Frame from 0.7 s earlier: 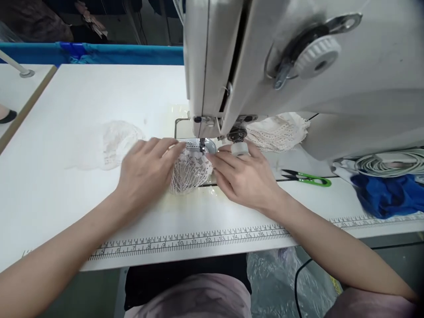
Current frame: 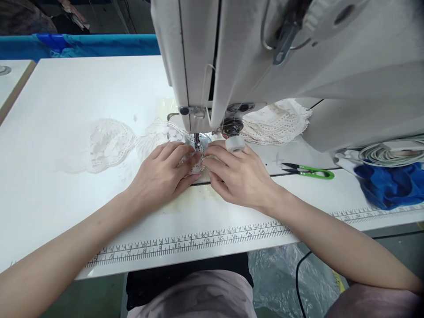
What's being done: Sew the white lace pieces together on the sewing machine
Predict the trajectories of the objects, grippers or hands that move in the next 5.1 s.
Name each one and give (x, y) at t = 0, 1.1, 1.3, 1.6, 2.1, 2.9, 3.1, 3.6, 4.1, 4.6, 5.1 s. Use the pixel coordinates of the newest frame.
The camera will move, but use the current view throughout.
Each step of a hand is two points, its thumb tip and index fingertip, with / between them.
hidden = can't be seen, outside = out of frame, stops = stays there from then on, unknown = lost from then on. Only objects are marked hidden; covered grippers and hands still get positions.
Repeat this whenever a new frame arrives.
white lace piece: (192, 155) (188, 154) (187, 155) (191, 152) (196, 152) (190, 156) (189, 155) (189, 151) (187, 148) (185, 147) (183, 141)
left hand: (199, 174)/(200, 159) (196, 174)/(202, 154) (188, 169)/(195, 163) (187, 166)/(194, 159) (196, 150)/(195, 151) (189, 175)/(200, 164) (190, 174)/(198, 163) (190, 169)/(201, 157) (190, 166)/(199, 156) (191, 174)/(202, 161) (191, 169)/(199, 155)
right hand: (212, 169)/(205, 164) (211, 168)/(201, 160) (210, 159)/(196, 157) (207, 153)/(201, 159) (203, 150)/(204, 152) (202, 174)/(200, 167) (202, 174)/(199, 166) (202, 169)/(199, 160) (202, 167)/(201, 158) (202, 166)/(200, 158) (202, 162)/(199, 151)

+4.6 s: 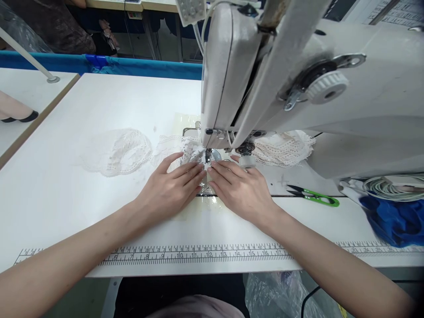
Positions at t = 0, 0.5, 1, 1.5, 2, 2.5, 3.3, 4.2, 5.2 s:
white lace piece: (198, 159) (197, 153) (196, 149) (189, 146) (186, 154) (171, 206) (85, 152) (125, 149) (110, 152)
left hand: (200, 184)/(212, 174) (202, 180)/(209, 167) (202, 176)/(207, 162) (188, 162)/(190, 162) (178, 173)/(185, 175) (175, 200)/(172, 201) (87, 125)/(98, 129) (112, 129)/(116, 129) (73, 149)/(85, 137)
right hand: (212, 178)/(209, 171) (212, 174)/(209, 164) (217, 173)/(216, 164) (221, 173)/(213, 165) (208, 187)/(196, 176) (179, 217)/(183, 193) (103, 150)/(109, 154) (147, 144)/(143, 142) (143, 141)/(141, 138)

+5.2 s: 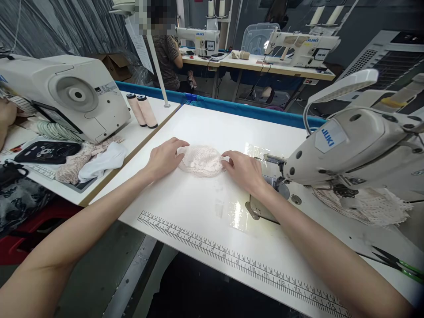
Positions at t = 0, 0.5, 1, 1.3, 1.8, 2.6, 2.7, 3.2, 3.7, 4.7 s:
white lace piece: (201, 161) (204, 154) (207, 151) stops
white lace piece: (364, 206) (364, 206) (364, 206) (356, 198) (376, 215) (273, 242) (271, 239) (270, 231) (272, 234) (276, 242)
left hand: (182, 152)/(189, 146) (193, 161)/(193, 150) (226, 177)/(231, 161) (271, 211)/(287, 200) (294, 236)/(328, 223) (282, 227)/(283, 216) (278, 224)/(275, 210) (276, 207)/(275, 204) (277, 208)/(277, 208) (288, 227)/(289, 232)
right hand: (227, 159)/(223, 156) (270, 208)/(260, 205) (393, 211)/(381, 200) (361, 195)/(359, 198) (361, 231)/(341, 228) (295, 233)/(291, 219) (285, 224)/(291, 223) (293, 215)/(290, 212) (295, 220)/(287, 213) (302, 230)/(301, 234)

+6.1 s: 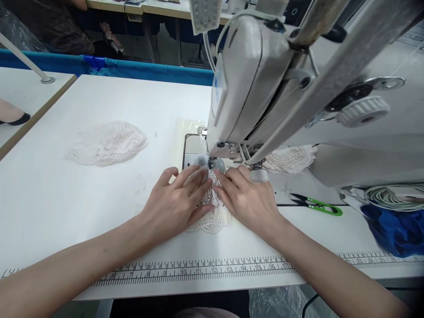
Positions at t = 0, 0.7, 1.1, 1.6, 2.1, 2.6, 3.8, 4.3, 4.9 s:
white lace piece: (209, 201) (209, 199) (210, 193) (207, 185) (210, 182) (213, 178) (209, 177) (210, 172) (212, 174)
left hand: (212, 200)/(213, 181) (212, 198)/(214, 179) (211, 195)/(213, 176) (194, 218)/(192, 214) (200, 189)/(207, 184) (205, 189)/(193, 200) (202, 187)/(214, 179) (197, 181)/(201, 185) (208, 184)/(200, 195)
right hand: (217, 184)/(217, 171) (218, 182)/(218, 170) (219, 179)/(219, 166) (227, 208)/(225, 212) (224, 194)/(217, 190) (226, 187)/(218, 189) (226, 183)/(217, 186) (226, 180)/(216, 181) (222, 181)/(215, 183)

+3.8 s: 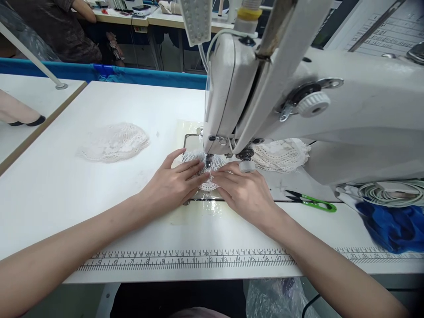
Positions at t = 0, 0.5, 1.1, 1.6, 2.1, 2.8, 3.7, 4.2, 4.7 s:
white lace piece: (207, 172) (207, 167) (210, 169) (207, 171) (205, 166) (204, 162) (201, 154) (199, 151) (199, 147)
left hand: (200, 181)/(212, 174) (196, 176)/(199, 180) (205, 178)/(199, 189) (200, 190)/(211, 185) (202, 181)/(212, 175) (202, 187)/(209, 178) (199, 177)/(208, 168) stops
right hand: (223, 178)/(215, 181) (223, 175)/(213, 176) (219, 175)/(212, 178) (220, 185)/(211, 188) (222, 175)/(213, 177) (213, 182)/(212, 177) (215, 177)/(213, 168) (215, 176)/(212, 165) (215, 175)/(215, 163)

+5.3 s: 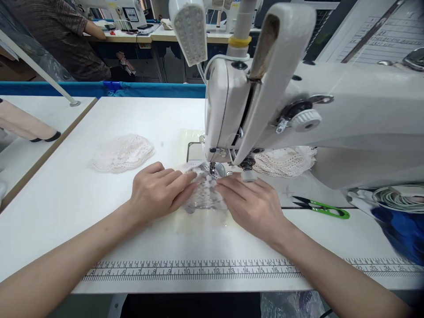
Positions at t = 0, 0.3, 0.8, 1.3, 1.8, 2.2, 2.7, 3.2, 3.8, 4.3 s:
white lace piece: (205, 188) (207, 199) (214, 198) (215, 198) (215, 195) (211, 185) (213, 190) (215, 188) (213, 185) (211, 179)
left hand: (194, 182)/(197, 176) (201, 186)/(211, 179) (209, 200)/(215, 183) (209, 200)/(215, 183) (211, 201)/(214, 183) (206, 195)/(209, 192) (202, 198)/(212, 189) (202, 194)/(214, 185) stops
right hand: (230, 186)/(216, 188) (222, 193)/(209, 189) (221, 183)/(218, 170) (220, 184)/(219, 175) (222, 185)/(219, 180) (212, 209)/(215, 188) (225, 198)/(216, 198) (230, 194)/(217, 194) (227, 190)/(215, 188) (224, 189)/(214, 188)

